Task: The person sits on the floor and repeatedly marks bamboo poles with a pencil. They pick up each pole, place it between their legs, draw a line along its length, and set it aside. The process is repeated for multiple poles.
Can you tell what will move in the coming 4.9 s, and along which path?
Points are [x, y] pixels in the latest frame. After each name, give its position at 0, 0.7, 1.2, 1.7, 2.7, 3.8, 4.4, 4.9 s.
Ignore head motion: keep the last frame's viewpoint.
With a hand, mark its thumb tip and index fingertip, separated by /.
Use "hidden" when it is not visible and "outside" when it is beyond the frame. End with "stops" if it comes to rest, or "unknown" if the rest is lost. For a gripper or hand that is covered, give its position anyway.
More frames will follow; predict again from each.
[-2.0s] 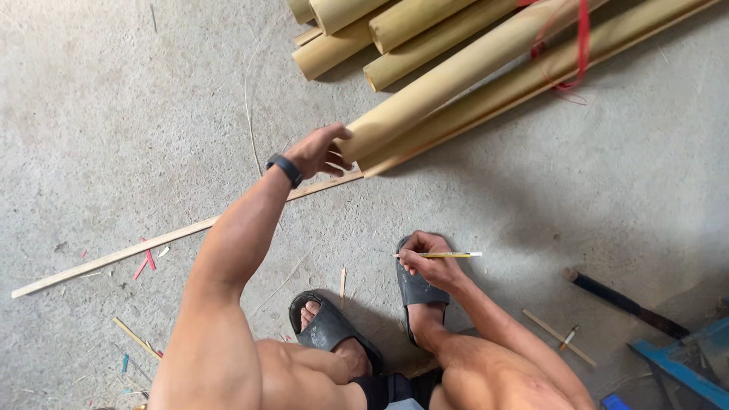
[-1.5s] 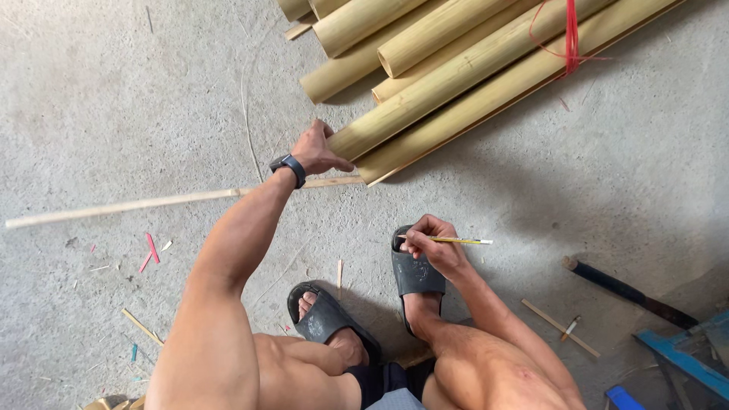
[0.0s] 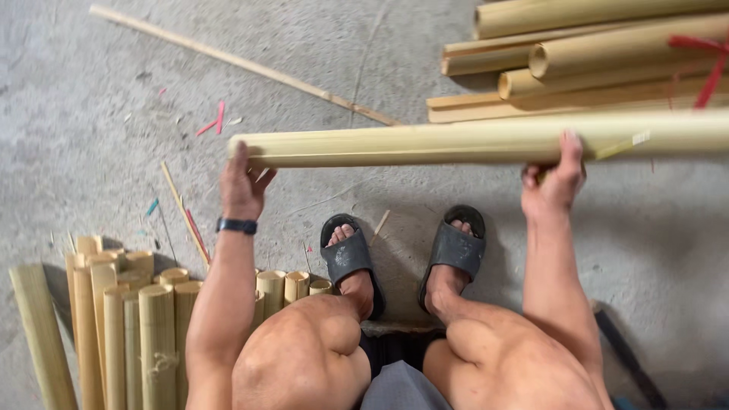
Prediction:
long pale green bamboo pole: [501, 140] [539, 111] [394, 157] [431, 199] [488, 198] [481, 209] [485, 204] [438, 199]
long thin flat bamboo strip: [271, 74] [271, 74] [271, 74] [271, 74] [421, 135] [455, 191] [472, 184] [444, 180]
yellow and black pencil: [615, 148] [628, 103] [453, 190] [440, 176] [504, 178] [534, 207] [520, 217] [441, 212]
left hand: [240, 148]/[247, 149] [374, 222]/[383, 206] [209, 140]/[241, 126] [258, 161]/[264, 168] [285, 172]/[273, 167] [282, 169]/[274, 169] [281, 165]/[272, 166] [410, 212]/[417, 167]
right hand: [572, 131]/[554, 134] [567, 88]/[588, 63] [448, 205]/[450, 165] [441, 182]/[453, 180] [499, 202]/[501, 182] [527, 217]/[530, 200] [531, 224]/[530, 187] [465, 214]/[466, 183]

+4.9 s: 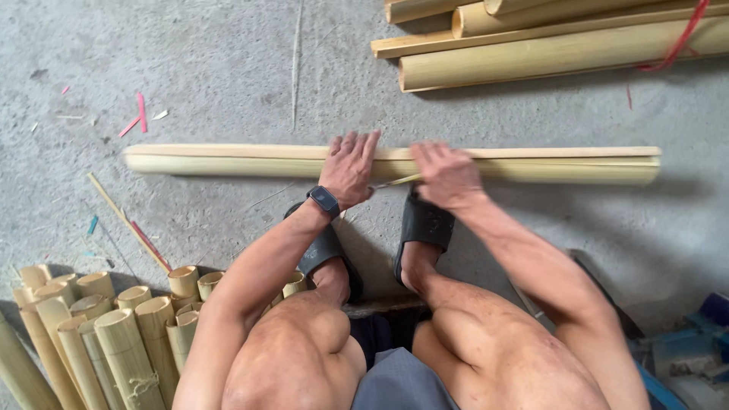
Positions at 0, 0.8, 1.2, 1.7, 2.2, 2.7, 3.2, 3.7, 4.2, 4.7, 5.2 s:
long pale green bamboo pole: [393, 167] [206, 191] [199, 191] [199, 193] [199, 187] [203, 179] [204, 181] [204, 181] [206, 178] [207, 177] [208, 170]
long thin flat bamboo strip: [393, 154] [219, 177] [217, 174] [218, 173] [221, 163] [260, 113] stops
yellow and black pencil: [399, 181] [472, 173] [447, 177] [446, 178] [459, 176] [453, 191] [446, 185] stops
left hand: [366, 185]/[366, 136] [217, 202]/[219, 172] [217, 202]/[219, 172] [215, 201]/[217, 172] [249, 206]/[234, 159] [354, 191]/[367, 168] [355, 194]/[369, 168] [354, 195]/[369, 168] [352, 200]/[369, 170] stops
right hand: [423, 179]/[420, 147] [431, 181]/[430, 183] [411, 186]/[419, 185] [411, 185]/[419, 185] [417, 180]/[424, 181] [412, 185]/[418, 186] [409, 182]/[417, 186] [410, 184]/[418, 187] [412, 191]/[420, 192] stops

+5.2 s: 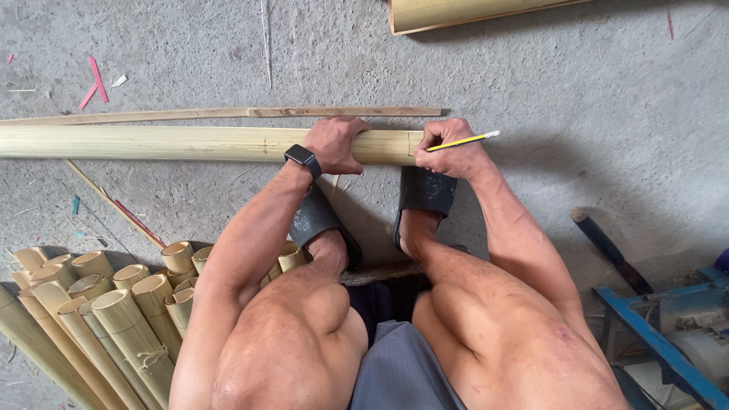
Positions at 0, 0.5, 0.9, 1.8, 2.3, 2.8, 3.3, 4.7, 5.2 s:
long pale green bamboo pole: [182, 143] [182, 143] [188, 139] [191, 139] [191, 135] [192, 130] [192, 124] outside outside
yellow and black pencil: [458, 142] [479, 152] [470, 154] [462, 150] [467, 145] [465, 143] [460, 149] [456, 143] [446, 144]
left hand: [357, 166]/[365, 129] [354, 166]/[366, 132] [358, 159]/[367, 122] [356, 155]/[369, 129] [368, 155]/[380, 129] [367, 161]/[379, 124] [368, 161]/[378, 127] [220, 162]/[209, 127] [108, 316]/[46, 312]
right hand: [418, 154]/[428, 155] [426, 152]/[434, 154] [423, 146]/[431, 151] [422, 153]/[429, 154] [423, 149]/[432, 151] [423, 154]/[431, 155] [421, 156]/[430, 156] [408, 119]/[413, 123] [400, 132]/[406, 134]

